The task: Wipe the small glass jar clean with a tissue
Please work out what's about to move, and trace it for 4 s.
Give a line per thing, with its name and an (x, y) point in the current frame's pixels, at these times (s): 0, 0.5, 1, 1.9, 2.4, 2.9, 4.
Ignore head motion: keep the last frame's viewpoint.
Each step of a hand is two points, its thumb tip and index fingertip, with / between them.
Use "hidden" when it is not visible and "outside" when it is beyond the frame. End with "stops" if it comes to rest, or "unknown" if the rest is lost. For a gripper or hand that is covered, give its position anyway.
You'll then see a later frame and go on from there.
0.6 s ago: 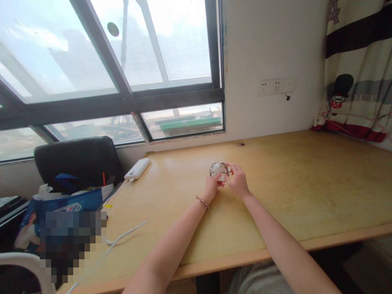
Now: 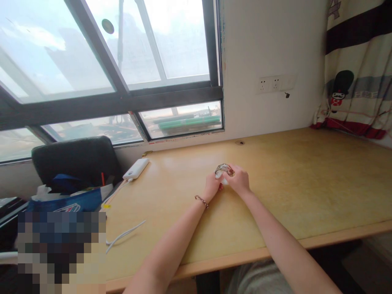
small faceted glass jar: (224, 171) (217, 166) (227, 172) (225, 183) (226, 174) hidden (223, 170)
white tissue: (222, 177) (216, 175) (221, 176) (215, 172) (209, 171) (225, 176) (226, 174)
left hand: (225, 175)/(224, 180) (218, 171)/(220, 176) (221, 172)/(221, 179) (221, 172)/(220, 175) (210, 169)/(207, 167) (224, 179)/(228, 177) (226, 179)/(229, 179)
right hand: (226, 172)/(227, 169) (219, 174)/(220, 168) (227, 171)/(230, 175) (223, 172)/(224, 183) (226, 169)/(231, 178) unknown

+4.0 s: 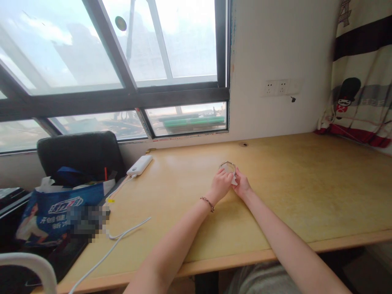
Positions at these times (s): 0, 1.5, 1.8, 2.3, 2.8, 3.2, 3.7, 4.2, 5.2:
white tissue: (231, 175) (215, 170) (210, 171) (215, 167) (222, 170) (221, 169) (222, 168) (221, 168) (232, 172)
left hand: (230, 180)/(233, 179) (210, 166)/(215, 169) (199, 167)/(206, 166) (214, 165)/(219, 163) (225, 171)/(228, 172) (222, 170)/(225, 169) (225, 172)/(225, 175) (224, 172)/(224, 175) (235, 182)/(240, 171)
right hand: (236, 167)/(231, 172) (236, 166)/(233, 169) (225, 175)/(227, 166) (221, 180)/(229, 162) (228, 174)/(236, 163) (227, 178)/(231, 163) (227, 180)/(226, 164) (228, 175)/(235, 160) (233, 172)/(239, 159)

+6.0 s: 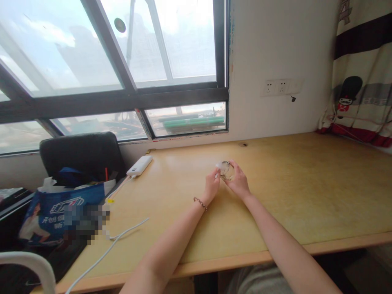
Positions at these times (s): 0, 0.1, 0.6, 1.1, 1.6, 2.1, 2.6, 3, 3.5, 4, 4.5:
small faceted glass jar: (227, 171) (227, 170) (230, 170) (229, 170) (229, 171) (230, 168) (230, 171) (226, 170) (227, 167) (258, 157) (267, 155)
white tissue: (221, 168) (222, 168) (223, 167) (222, 168) (225, 170) (219, 168) (221, 178) (223, 184) (222, 182) (223, 177) (224, 177)
left hand: (220, 171)/(224, 172) (224, 173)/(227, 174) (222, 174)/(224, 178) (221, 174)/(223, 178) (226, 178)/(231, 179) (220, 172)/(222, 176) (224, 172)/(227, 171) (222, 170)/(228, 171) (221, 170)/(225, 172) (220, 172)/(224, 169) (220, 171)/(224, 168)
right hand: (227, 178)/(231, 161) (227, 177)/(232, 161) (227, 176)/(235, 161) (226, 178)/(233, 162) (226, 177)/(232, 163) (226, 175)/(236, 162) (236, 164)/(232, 171) (234, 166)/(232, 167) (226, 174)/(229, 171) (255, 162)/(261, 161) (266, 161)/(272, 159)

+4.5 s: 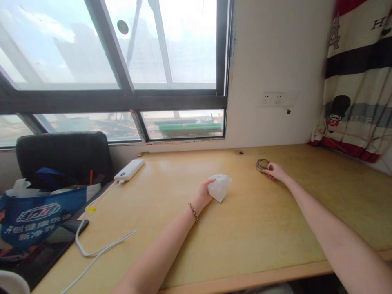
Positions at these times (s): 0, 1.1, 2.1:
white tissue: (219, 187) (224, 192) (231, 186)
left hand: (215, 180)/(220, 177) (219, 178)/(227, 181) (225, 187)/(227, 185)
right hand: (262, 171)/(268, 170) (228, 188)/(228, 184) (237, 186)/(236, 188)

